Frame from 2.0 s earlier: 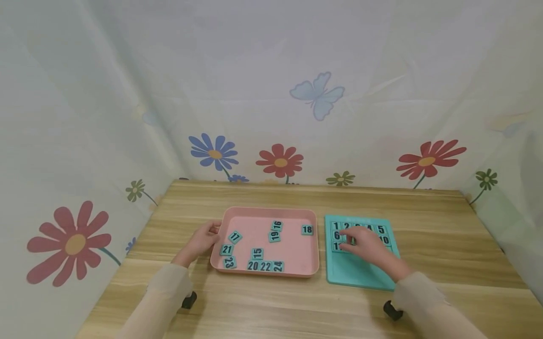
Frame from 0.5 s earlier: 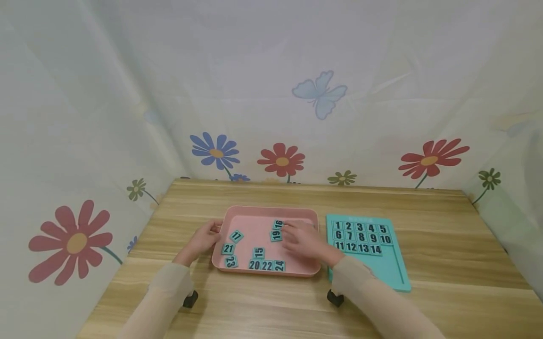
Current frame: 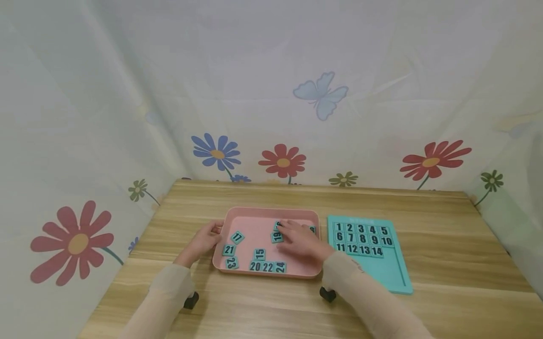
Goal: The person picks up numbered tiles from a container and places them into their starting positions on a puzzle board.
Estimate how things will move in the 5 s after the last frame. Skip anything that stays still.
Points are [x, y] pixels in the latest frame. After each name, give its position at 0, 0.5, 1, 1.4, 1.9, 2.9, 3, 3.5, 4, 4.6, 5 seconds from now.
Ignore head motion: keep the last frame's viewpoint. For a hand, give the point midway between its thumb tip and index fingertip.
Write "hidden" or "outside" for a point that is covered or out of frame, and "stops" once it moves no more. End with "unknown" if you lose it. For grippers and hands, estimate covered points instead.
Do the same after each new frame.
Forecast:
teal number tile 15: [260, 254] [260, 254] [260, 254] [260, 256] [261, 255] [288, 242] [293, 241] [318, 238] [344, 237] [375, 241] [390, 247]
right hand: [271, 234] [270, 237] [257, 244] [253, 249] [257, 250] [280, 241] [285, 240] [311, 235] [336, 236] [366, 240] [380, 244]

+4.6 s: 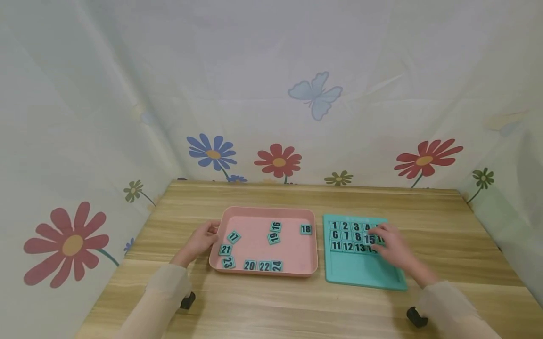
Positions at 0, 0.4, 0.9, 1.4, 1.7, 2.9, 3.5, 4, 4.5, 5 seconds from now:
teal number tile 15: [370, 239] [384, 245] [385, 249] stops
teal number tile 16: [276, 226] [276, 226] [276, 226] [276, 226] [276, 226] [276, 226] [282, 230] [285, 233] stops
right hand: [361, 238] [375, 242] [377, 247] [371, 246] [353, 238] [272, 234] [274, 232] [278, 227] [279, 232] [279, 233]

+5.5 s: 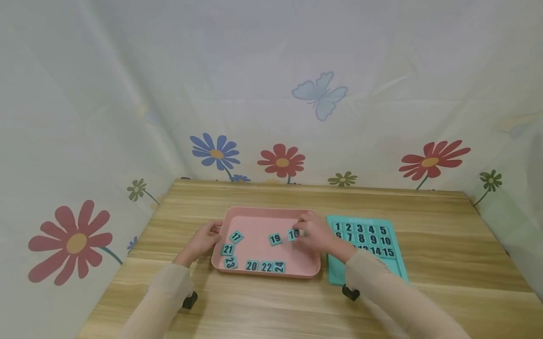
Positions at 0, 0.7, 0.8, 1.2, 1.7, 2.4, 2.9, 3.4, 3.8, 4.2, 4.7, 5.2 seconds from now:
teal number tile 16: [294, 234] [322, 237] [327, 238] [339, 246] [341, 257] stops
right hand: [288, 232] [315, 236] [319, 237] [331, 245] [333, 255] [331, 256] [322, 248] [299, 241] [267, 240] [242, 244] [228, 247] [239, 248]

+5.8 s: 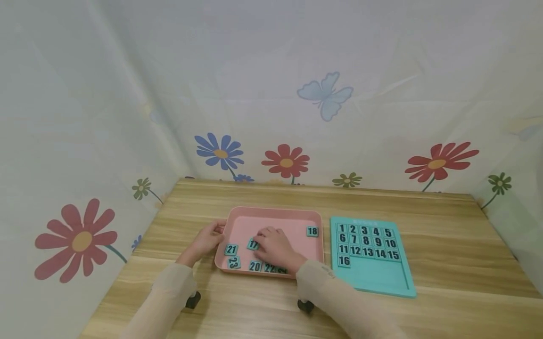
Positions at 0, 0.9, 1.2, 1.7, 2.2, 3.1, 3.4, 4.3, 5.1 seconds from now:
teal number tile 17: [253, 245] [256, 244] [261, 244] [283, 248] [309, 250] [348, 253] [357, 257] [357, 261] [357, 262]
right hand: [248, 243] [251, 241] [257, 242] [278, 250] [303, 247] [342, 251] [350, 255] [349, 260] [315, 234]

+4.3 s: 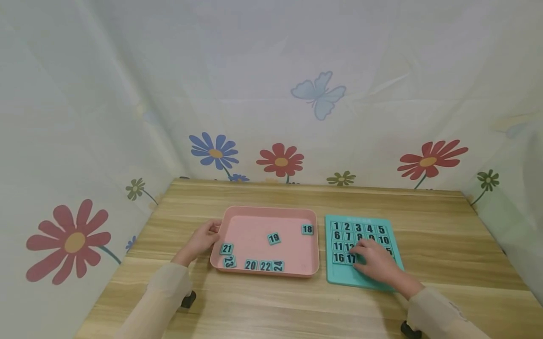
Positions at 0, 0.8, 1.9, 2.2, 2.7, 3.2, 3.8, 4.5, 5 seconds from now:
teal number tile 18: [307, 229] [307, 229] [307, 231] [306, 232] [305, 232] [317, 226] [345, 230] [365, 255] [364, 259]
right hand: [343, 257] [310, 232] [300, 228] [300, 230] [298, 231] [309, 224] [337, 229] [357, 252] [356, 258]

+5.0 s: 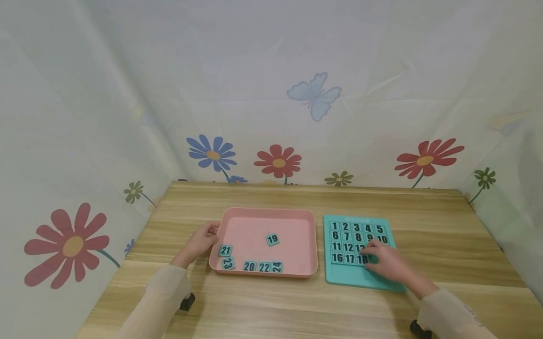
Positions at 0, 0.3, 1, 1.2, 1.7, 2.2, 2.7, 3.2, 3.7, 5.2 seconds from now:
teal number tile 19: [272, 239] [272, 239] [272, 239] [272, 239] [272, 239] [272, 239] [272, 241] [271, 242] [275, 242] [359, 244]
right hand: [354, 257] [352, 256] [326, 244] [315, 242] [284, 235] [267, 235] [266, 238] [266, 238] [269, 240] [349, 243]

